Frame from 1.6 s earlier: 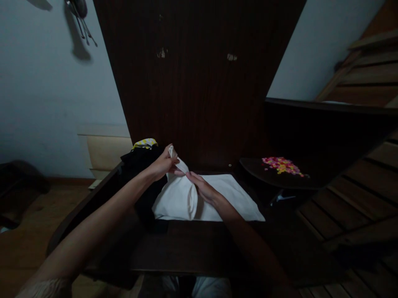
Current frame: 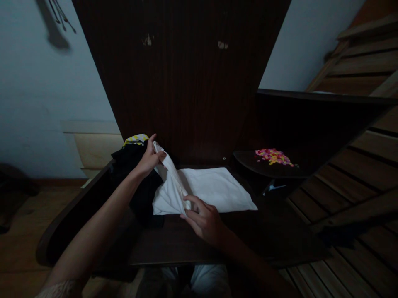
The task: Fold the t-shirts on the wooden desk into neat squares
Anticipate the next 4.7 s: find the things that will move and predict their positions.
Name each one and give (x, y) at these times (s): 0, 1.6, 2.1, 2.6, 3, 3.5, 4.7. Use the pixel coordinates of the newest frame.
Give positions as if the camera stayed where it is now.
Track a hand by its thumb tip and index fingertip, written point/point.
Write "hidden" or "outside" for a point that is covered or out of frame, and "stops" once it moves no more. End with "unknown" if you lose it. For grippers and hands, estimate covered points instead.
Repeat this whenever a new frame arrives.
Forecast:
white t-shirt: (199, 190) (211, 195) (212, 192) (208, 189) (206, 184) (209, 193) (205, 195)
left hand: (166, 154)/(156, 135) (222, 177)/(219, 165) (195, 210)/(200, 198) (179, 210)/(186, 201) (169, 205)/(175, 189) (171, 216)/(182, 199) (170, 221)/(181, 205)
right hand: (184, 216)/(183, 218) (239, 197)/(244, 197) (231, 188)/(233, 187) (224, 174)/(223, 171) (217, 157)/(214, 152) unknown

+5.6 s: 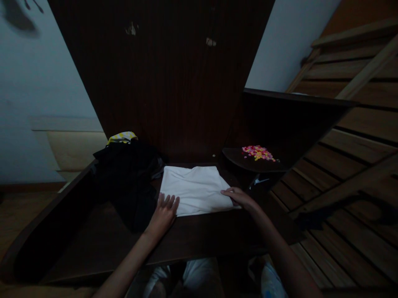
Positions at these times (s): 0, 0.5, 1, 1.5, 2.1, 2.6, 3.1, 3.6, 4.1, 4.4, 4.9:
left hand: (171, 213)/(179, 199) (180, 209)/(187, 198) (184, 203)/(187, 198) (190, 213)/(191, 197) (190, 197)/(190, 191) (178, 169)/(177, 171) (177, 167)/(178, 169) (194, 188)/(191, 178) (197, 198)/(195, 184) (199, 207)/(199, 187) (221, 211)/(224, 202)
right hand: (221, 191)/(226, 193) (221, 183)/(222, 183) (227, 185)/(228, 184) (214, 173)/(211, 168) (214, 172)/(214, 161) (222, 180)/(219, 171) (227, 189)/(224, 178) (227, 193)/(222, 182) (217, 182)/(214, 171) (218, 182)/(215, 170) (213, 171)/(211, 165)

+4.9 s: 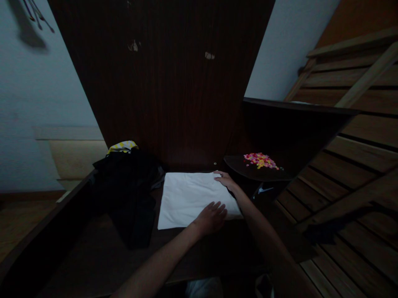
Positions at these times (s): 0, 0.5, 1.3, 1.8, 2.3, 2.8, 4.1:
left hand: (224, 223)/(227, 214) (228, 212)/(227, 211) (217, 204)/(217, 202) (188, 195)/(182, 185) (186, 191)/(183, 182) (186, 201)/(187, 191) (182, 218)/(189, 213)
right hand: (214, 179)/(212, 173) (215, 183)/(211, 173) (221, 183)/(219, 176) (206, 188)/(206, 180) (205, 188)/(206, 180) (214, 201)/(210, 192) (229, 209)/(229, 212)

